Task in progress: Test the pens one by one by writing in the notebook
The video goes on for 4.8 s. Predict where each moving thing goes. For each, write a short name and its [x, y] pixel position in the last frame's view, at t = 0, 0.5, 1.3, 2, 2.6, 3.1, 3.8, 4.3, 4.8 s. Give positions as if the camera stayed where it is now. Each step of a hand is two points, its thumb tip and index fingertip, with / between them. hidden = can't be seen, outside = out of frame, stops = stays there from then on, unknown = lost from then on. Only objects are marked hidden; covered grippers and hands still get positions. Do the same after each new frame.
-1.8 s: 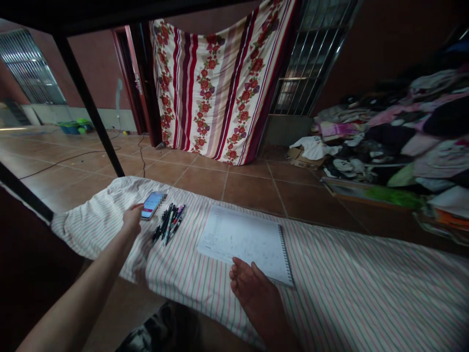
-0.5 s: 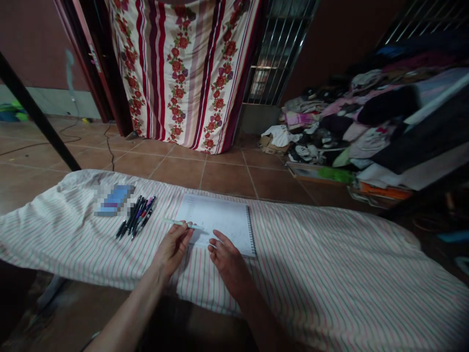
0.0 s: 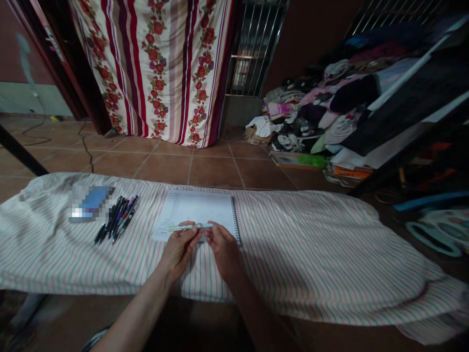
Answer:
light green and blue pen: [189, 228] [196, 225] [193, 227] [202, 234] [206, 231] [205, 229] [205, 231] stops
left hand: [195, 229]/[192, 223] [202, 228]/[199, 222] [203, 230]/[201, 223] [199, 245]/[204, 232] [200, 235]/[205, 228] [198, 234]/[202, 233] [197, 234]/[201, 233] stops
right hand: [213, 225]/[207, 224] [217, 223]/[214, 221] [219, 222]/[214, 220] [215, 226]/[211, 223] [217, 223]/[213, 225] [217, 223]/[211, 222] [217, 223]/[214, 225] [216, 225]/[213, 227] [214, 224]/[213, 232]

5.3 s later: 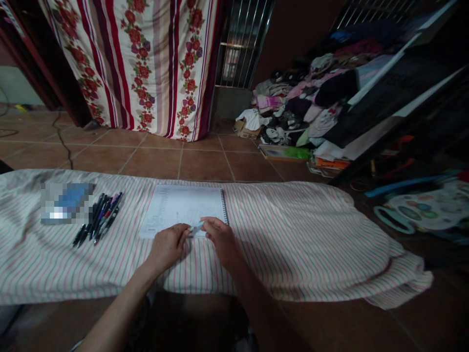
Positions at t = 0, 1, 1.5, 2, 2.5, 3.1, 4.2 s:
light green and blue pen: [195, 228] [156, 215] [152, 221] [199, 234] [188, 214] [187, 217] [185, 219]
spiral notebook: [185, 210] [189, 211] [192, 220] stops
left hand: [188, 231]/[190, 232] [151, 221]/[155, 225] [148, 228]/[153, 228] [190, 239]/[194, 228] [192, 216]/[190, 212] [192, 218]/[191, 213] [190, 220]/[189, 216]
right hand: [205, 223]/[201, 220] [226, 221]/[226, 211] [235, 228]/[236, 218] [212, 228]/[207, 226] [213, 210]/[208, 212] [208, 211]/[205, 213] [206, 213]/[204, 218]

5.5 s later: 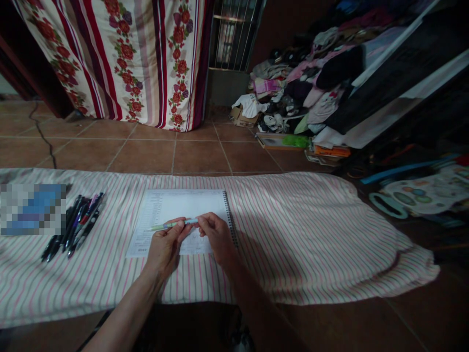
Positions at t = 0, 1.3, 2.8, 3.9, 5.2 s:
right hand: [199, 217]/[198, 223] [198, 219]/[197, 219] [201, 217]/[199, 214] [208, 212]/[207, 216] [207, 214]/[204, 214]

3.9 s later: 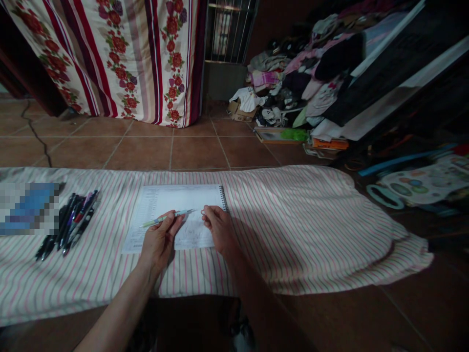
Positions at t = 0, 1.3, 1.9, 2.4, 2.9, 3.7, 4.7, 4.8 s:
right hand: [204, 207]/[203, 211] [203, 209]/[200, 209] [202, 211]/[198, 214] [207, 213]/[203, 217] [204, 223]/[204, 223] [203, 235]/[198, 237] [214, 212]/[206, 204] [214, 213]/[207, 206]

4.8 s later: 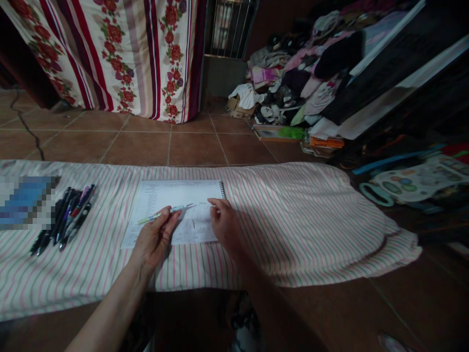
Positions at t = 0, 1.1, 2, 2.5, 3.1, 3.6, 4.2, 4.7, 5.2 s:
light green and blue pen: [164, 214] [165, 216] [146, 216] [144, 218] [149, 219] [156, 220] [162, 218] [171, 221] [178, 216]
thin white pen refill: hidden [188, 210] [192, 206] [183, 207] [186, 210] [189, 213] [196, 213] [199, 214] [202, 214]
left hand: [167, 214]/[167, 208] [170, 217]/[170, 211] [152, 218]/[151, 213] [150, 219]/[150, 214] [157, 219]/[157, 216] [169, 219]/[168, 216] [169, 218]/[169, 215] [175, 223]/[176, 221] [183, 224]/[186, 229]
right hand: [215, 208]/[208, 201] [199, 206]/[196, 207] [211, 201]/[210, 202] [197, 203]/[196, 205] [197, 209]/[196, 211] [197, 210]/[193, 207] [204, 212]/[201, 208] [193, 224]/[192, 214] [200, 217]/[197, 214]

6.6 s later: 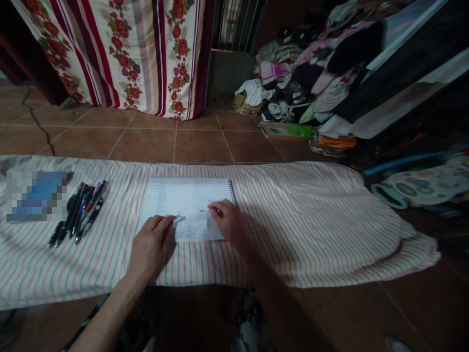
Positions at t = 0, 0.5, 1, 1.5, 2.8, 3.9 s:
light green and blue pen: [175, 219] [182, 218] [184, 220] [182, 219] [193, 217] [193, 217]
thin white pen refill: [205, 209] [208, 210] hidden hidden [202, 206] [225, 199]
left hand: [171, 228]/[175, 218] [179, 224]/[181, 216] [181, 224]/[184, 217] [179, 224]/[182, 217] [192, 221]/[197, 214] [191, 222]/[195, 216]
right hand: [212, 209]/[208, 209] [219, 207]/[215, 206] [202, 212]/[200, 212] [202, 210]/[201, 213] [216, 202]/[215, 199] [232, 191]/[227, 197]

